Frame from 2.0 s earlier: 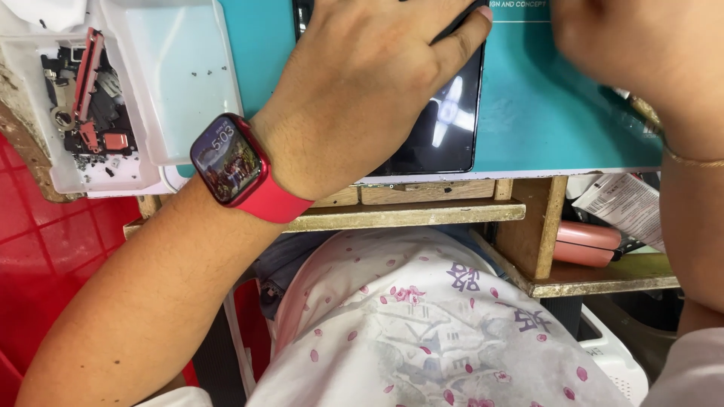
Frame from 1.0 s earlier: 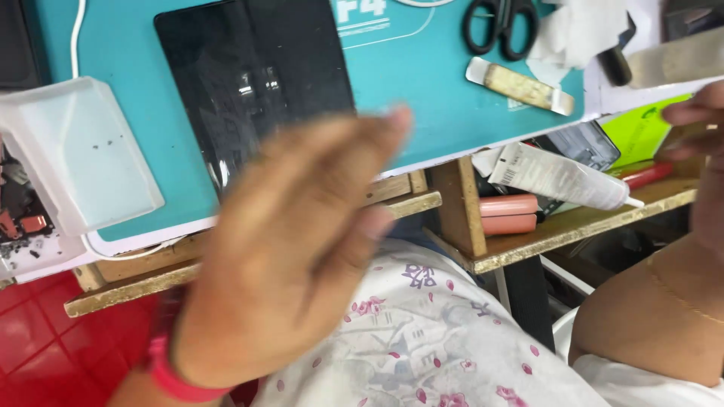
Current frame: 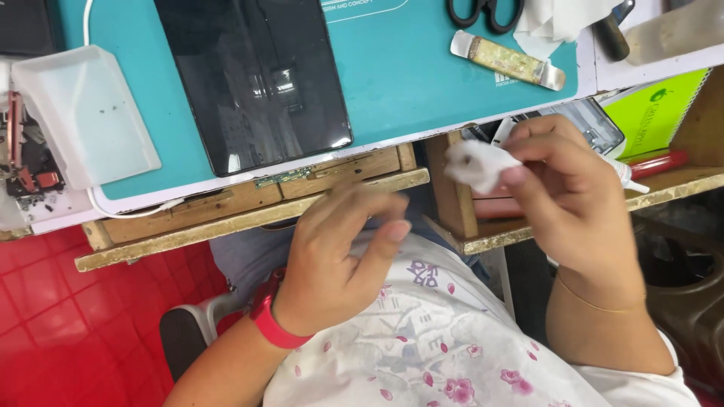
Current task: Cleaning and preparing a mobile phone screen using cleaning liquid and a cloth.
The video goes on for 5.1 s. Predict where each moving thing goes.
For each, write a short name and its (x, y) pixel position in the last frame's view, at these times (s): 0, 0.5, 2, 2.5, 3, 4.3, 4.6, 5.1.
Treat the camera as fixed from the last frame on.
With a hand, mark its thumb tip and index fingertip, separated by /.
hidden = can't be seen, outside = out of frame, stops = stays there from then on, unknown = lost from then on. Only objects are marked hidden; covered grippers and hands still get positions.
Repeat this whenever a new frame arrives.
small white cleaning cloth: (480, 165) (485, 206) hidden (335, 69) (337, 68) (323, 60) (258, 144) (213, 146)
clear needle-tip squeeze bottle: (677, 34) (677, 34) (507, 90) (125, 161) (116, 146) (75, 163) outside outside
left hand: (405, 226)/(406, 213) (485, 192)/(472, 211) (501, 135)/(485, 61) (133, 186)/(82, 131) (80, 172)/(84, 113) (55, 186)/(16, 134) outside outside
right hand: (503, 166)/(498, 168) (496, 219)/(490, 217) unknown

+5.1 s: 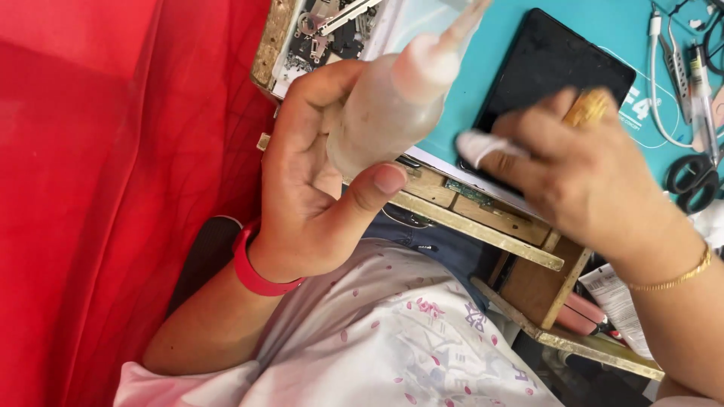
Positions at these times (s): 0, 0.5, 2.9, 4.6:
small white cleaning cloth: (484, 148) (507, 80) (539, 165) (488, 191)
clear needle-tip squeeze bottle: (385, 113) (389, 131) hidden hidden
black unfolded foldable phone: (551, 85) (551, 85) (551, 85) (536, 130)
left hand: (392, 177)/(364, 76) (417, 159)/(378, 92) (581, 65)/(632, 34) (416, 70)/(428, 48)
right hand: (502, 135)/(480, 119) (530, 87)/(495, 77) (573, 202)/(533, 170) (510, 234)/(485, 200)

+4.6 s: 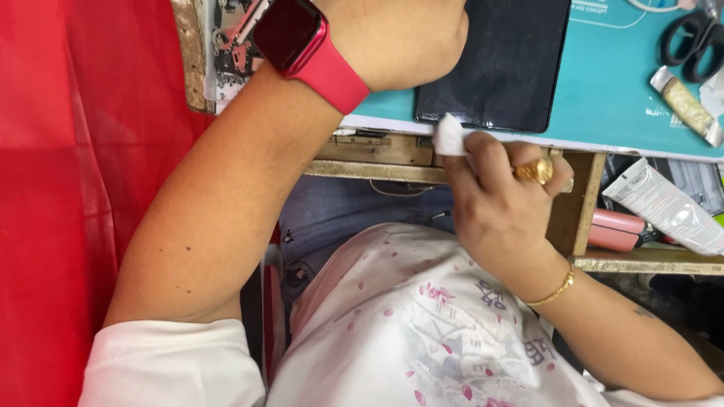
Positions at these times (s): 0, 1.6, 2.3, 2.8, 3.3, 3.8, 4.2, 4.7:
small white cleaning cloth: (450, 136) (514, 146) (533, 144) (539, 136) (543, 110) (560, 27) (556, 31) (543, 59)
black unfolded foldable phone: (498, 57) hidden hidden (500, 55) (504, 32) stops
right hand: (486, 171)/(451, 146) (542, 184)/(516, 133) (550, 183)/(532, 132) (567, 185)/(536, 153) (576, 163)/(545, 139) (583, 62)/(553, 46) (582, 86)/(549, 48) (572, 106)/(543, 66)

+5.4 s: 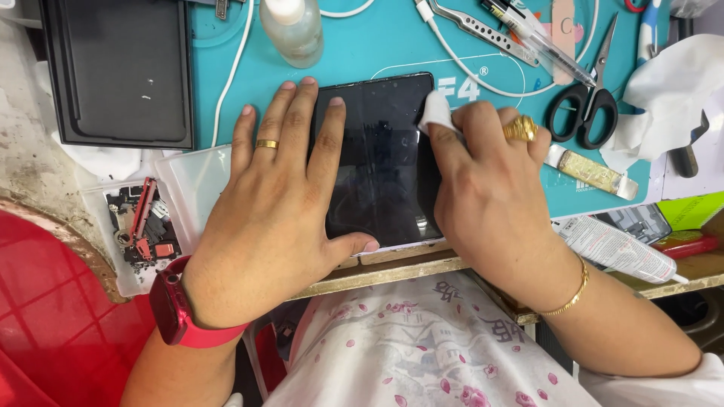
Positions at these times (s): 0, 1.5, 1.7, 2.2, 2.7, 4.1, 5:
small white cleaning cloth: (437, 111) (372, 86) (384, 84) (408, 78) (311, 93) (437, 309) (451, 341)
black unfolded foldable phone: (374, 162) (365, 168) (368, 167) (368, 168) (366, 194) (366, 179) (366, 179)
left hand: (377, 248)/(339, 103) (372, 250)/(326, 102) (370, 249)/(326, 101) (373, 248)/(324, 100) (374, 257)/(320, 89) (394, 353)/(394, 326) (440, 349)/(452, 327)
right hand: (459, 152)/(433, 121) (409, 111)/(383, 102) (423, 127)/(397, 110) (457, 94)/(428, 105) (357, 105)/(335, 100) (484, 331)/(431, 275) (465, 345)/(450, 332)

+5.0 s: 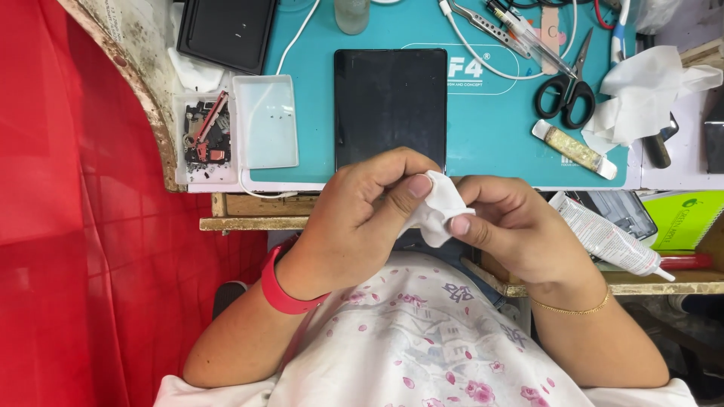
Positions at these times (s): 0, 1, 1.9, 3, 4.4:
small white cleaning cloth: (439, 208) (554, 77) (438, 68) (365, 101) (392, 182)
clear needle-tip squeeze bottle: (352, 15) outside (343, 85) (247, 114) (253, 141)
left hand: (428, 179)/(441, 190) outside (318, 96)/(353, 67) (265, 119)/(238, 85) (274, 150)/(247, 115)
right hand: (451, 225)/(440, 220) (544, 89)/(543, 78) (462, 72)/(439, 70) (411, 114)/(367, 112) (431, 184)/(393, 188)

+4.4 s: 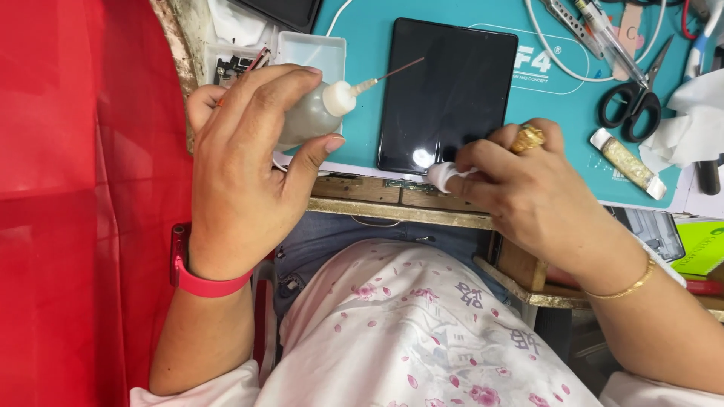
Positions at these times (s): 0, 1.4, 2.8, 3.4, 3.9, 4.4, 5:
small white cleaning cloth: (442, 175) (383, 175) (560, 152) (511, 157) (505, 122) (505, 134) (576, 109)
clear needle-tip squeeze bottle: (308, 113) (296, 129) (453, 126) (407, 10) hidden hidden outside
left hand: (341, 128)/(318, 83) (323, 146)/(298, 98) (448, 119)/(500, 101) (431, 29)/outside outside unknown
right hand: (485, 184)/(443, 182) (419, 183)/(396, 176) (565, 176)/(553, 142) (538, 176)/(512, 168) (535, 167)/(506, 143) (537, 168)/(507, 138) (598, 133)/(578, 113)

